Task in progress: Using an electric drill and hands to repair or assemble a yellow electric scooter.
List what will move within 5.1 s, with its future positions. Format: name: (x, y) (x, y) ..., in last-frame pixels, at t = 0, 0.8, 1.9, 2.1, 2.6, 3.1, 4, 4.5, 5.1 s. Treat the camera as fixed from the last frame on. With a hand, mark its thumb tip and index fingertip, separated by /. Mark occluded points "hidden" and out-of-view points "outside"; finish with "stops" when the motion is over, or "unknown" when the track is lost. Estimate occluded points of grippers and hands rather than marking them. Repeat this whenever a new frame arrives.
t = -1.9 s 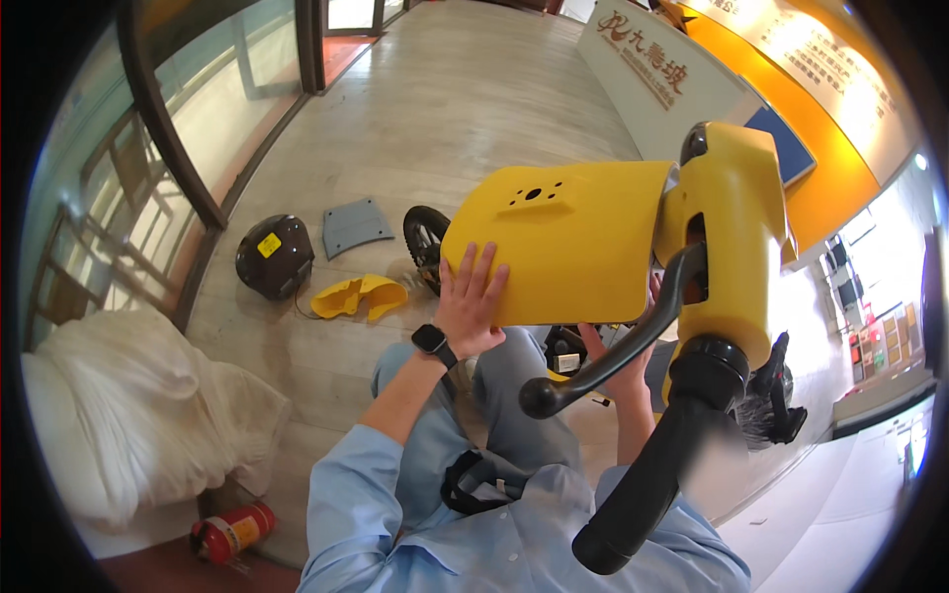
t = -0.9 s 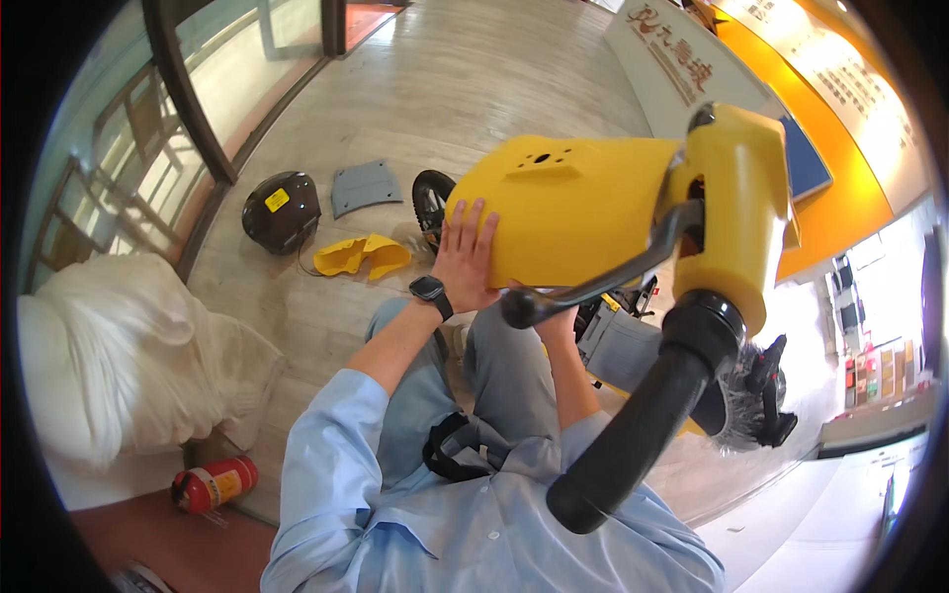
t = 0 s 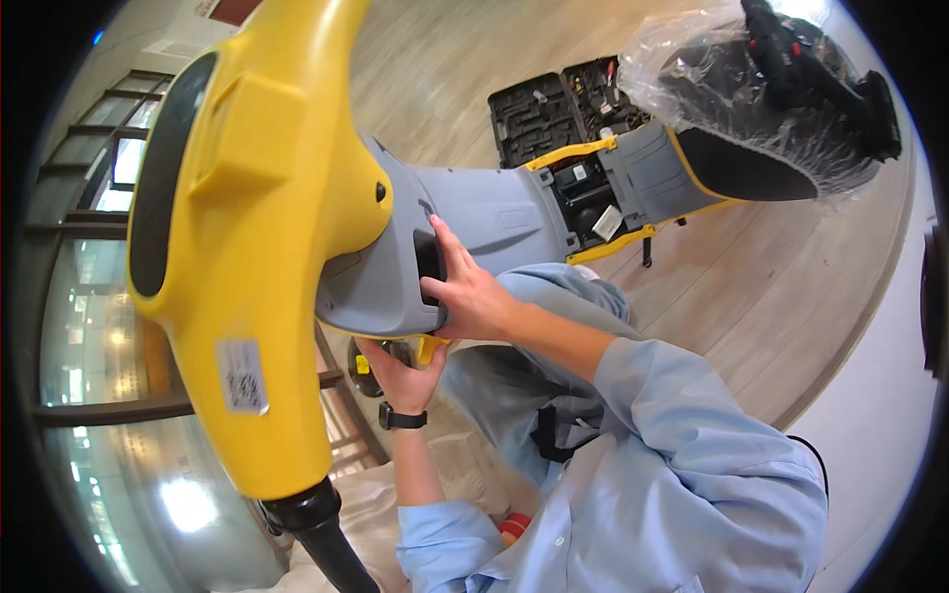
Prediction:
left hand: (439, 348)/(366, 318) (411, 355)/(401, 339) (429, 336)/(417, 325) (426, 337)/(417, 325) (429, 333)/(411, 318) (452, 331)/(403, 306) (458, 302)/(374, 285) (451, 323)/(431, 316) (527, 483)/(505, 467)
right hand: (441, 328)/(416, 280) (425, 350)/(414, 319) (425, 352)/(407, 315) (422, 349)/(409, 314) (430, 346)/(414, 312) (442, 315)/(427, 277) (456, 174)/(454, 139) (762, 138)/(762, 109) (825, 110)/(798, 48)

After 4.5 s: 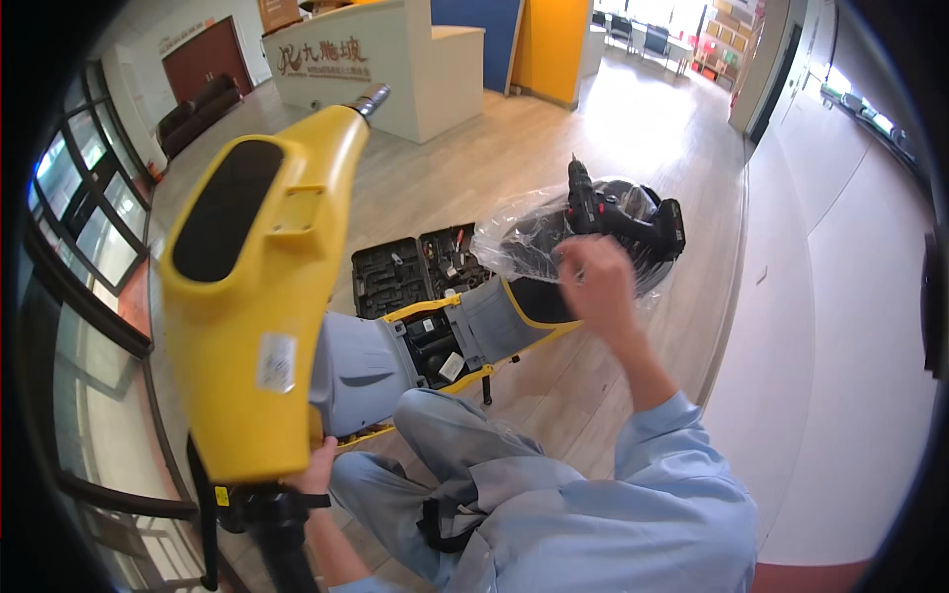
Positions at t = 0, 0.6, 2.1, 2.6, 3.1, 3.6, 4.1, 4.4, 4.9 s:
black cordless drill: (611, 216) (596, 219) (682, 153) (750, 175) (749, 180) (743, 158) (686, 109) (610, 79) (494, 70)
small wicker chair: hidden hidden (533, 571) (549, 528) (612, 475) (682, 385) (708, 291) (707, 199) (628, 115)
left hand: (326, 437)/(307, 431) (421, 583)/(393, 576) outside (618, 543)/(602, 554) (698, 480)/(686, 504) (755, 377)/(742, 399) (763, 245)/(767, 267) (727, 167)/(741, 183) (630, 98)/(644, 113)
right hand: (564, 270)/(565, 252) (620, 241)/(605, 203) (695, 160)/(680, 131) (755, 187)/(750, 167) (753, 188)/(751, 175) (746, 168)/(741, 154) (692, 114)/(685, 105) (612, 86)/(607, 84) (503, 73)/(490, 72)

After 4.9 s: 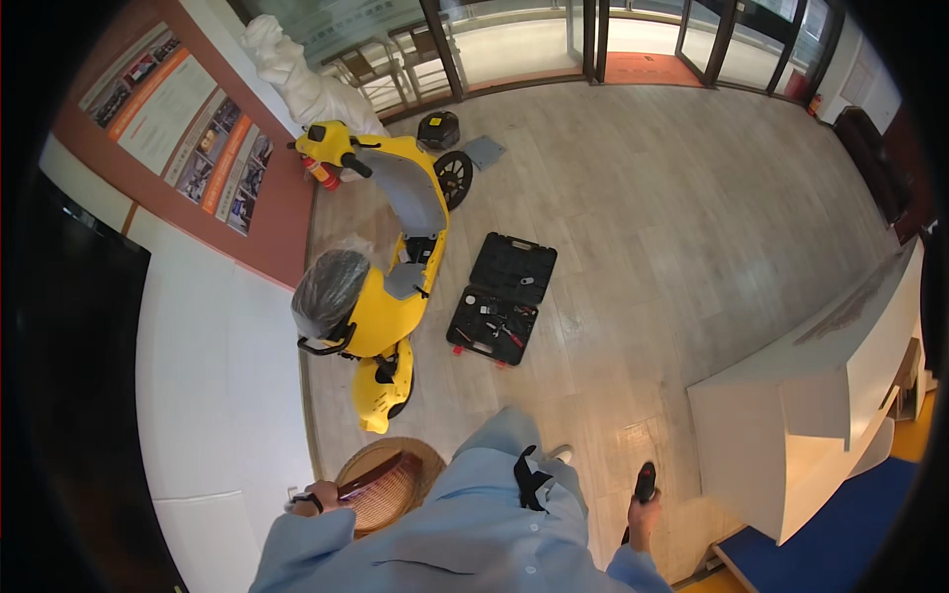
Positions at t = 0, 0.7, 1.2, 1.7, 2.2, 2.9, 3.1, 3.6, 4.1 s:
black cordless drill: (645, 488) (725, 255) (696, 160) (688, 106) (665, 92) (590, 124) (571, 133) (561, 96) (524, 86)
small wicker chair: (385, 483) (555, 289) (550, 153) (533, 125) (544, 138) (533, 103) stops
left hand: (384, 499)/(368, 492) (546, 334)/(525, 337) (562, 186)/(556, 187) (561, 152)/(559, 156) (602, 144)/(601, 147) (602, 178)/(612, 192) (619, 240)/(630, 258) (655, 292)/(656, 308) (521, 229)/(530, 244)
right hand: (635, 498)/(656, 488) (725, 266)/(730, 249) (697, 166)/(698, 158) (692, 114)/(686, 103) (671, 104)/(663, 92) (600, 124)/(583, 111) (585, 133)/(559, 115) (569, 100)/(553, 79) (532, 90)/(528, 75)

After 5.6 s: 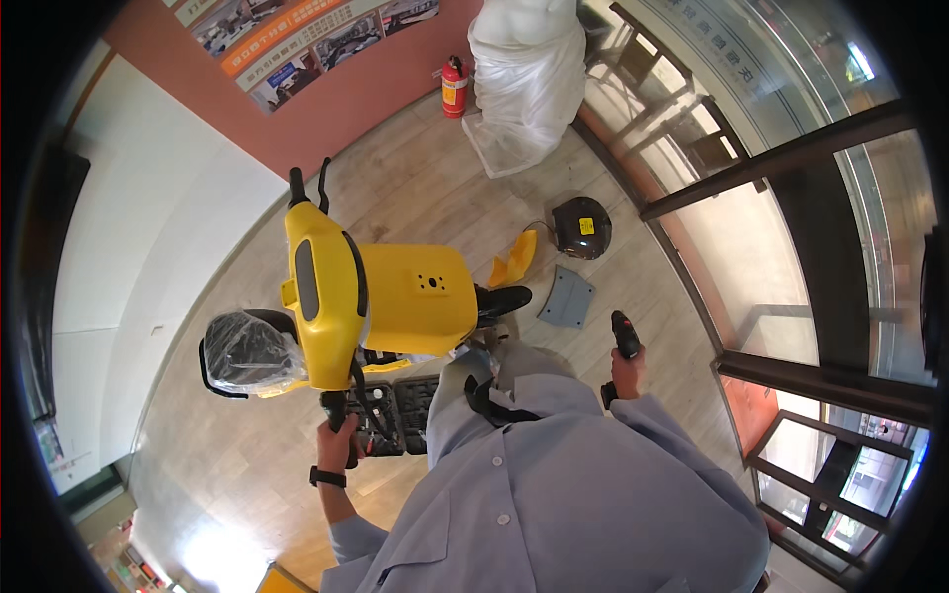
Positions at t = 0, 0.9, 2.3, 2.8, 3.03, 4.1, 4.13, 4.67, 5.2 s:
black cordless drill: (624, 341) (623, 341) (562, 288) (539, 326) (502, 340) (474, 362) (474, 362) (480, 338) (486, 337)
small wicker chair: hidden hidden (528, 452) (506, 448) (487, 459) (472, 387) stops
yellow electric scooter: (378, 304) (383, 301) (422, 308) stops
left hand: (354, 415)/(350, 424) (393, 411)/(380, 393) (512, 442)/(511, 443) (518, 465)/(516, 465) (509, 472)/(508, 476) (455, 422)/(459, 424) (453, 419)/(458, 423) (465, 417)/(464, 414) (454, 421)/(453, 422)
right hand: (617, 351)/(632, 344) (614, 348)/(628, 344) (571, 301)/(559, 283) (546, 331)/(528, 313) (505, 351)/(494, 324) (484, 359)/(465, 366) (483, 360)/(463, 366) (501, 342)/(476, 348) (498, 338)/(476, 344)

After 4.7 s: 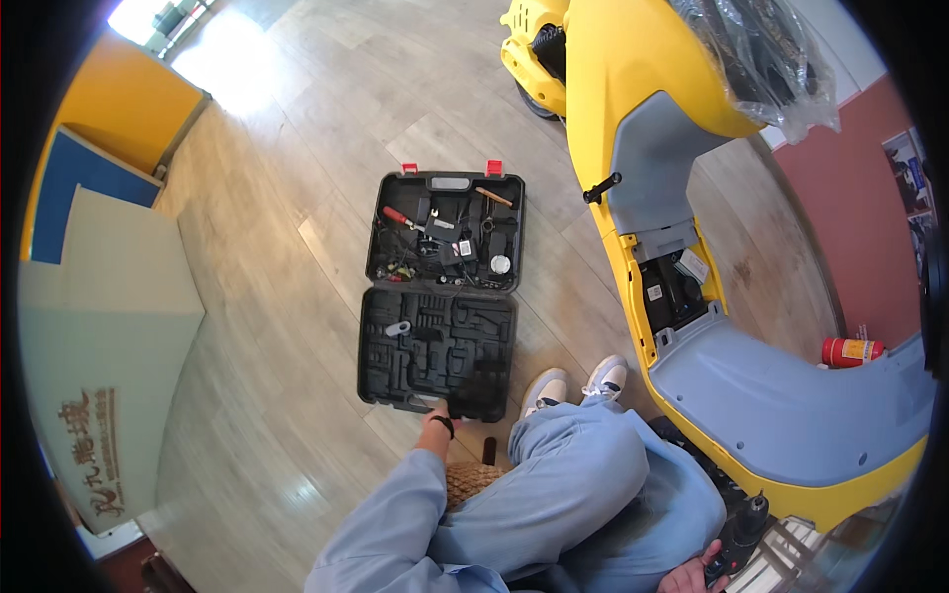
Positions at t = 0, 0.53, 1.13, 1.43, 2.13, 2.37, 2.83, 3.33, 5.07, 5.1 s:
black cordless drill: (735, 546) (727, 551) (715, 483) (723, 428) (749, 432) (721, 389) (707, 410) (702, 405) (703, 386) (703, 385)
open black tool case: (442, 292) (439, 271) stops
left hand: (441, 402)/(446, 400) (443, 395)/(439, 390) (470, 394)/(472, 386) (460, 334)/(458, 329) (640, 267)/(624, 287) (633, 326)/(615, 334) (651, 303)/(620, 304) (633, 299)/(613, 298) (657, 365)/(637, 339) (657, 365)/(637, 339)
right hand: (725, 587)/(713, 541) (723, 573)/(709, 531) (717, 518)/(673, 467) (713, 452)/(693, 435) (731, 432)/(722, 435) (714, 383)/(701, 386) (692, 408)/(687, 405) (687, 407)/(684, 406) (690, 391)/(687, 398) (691, 390)/(688, 397)

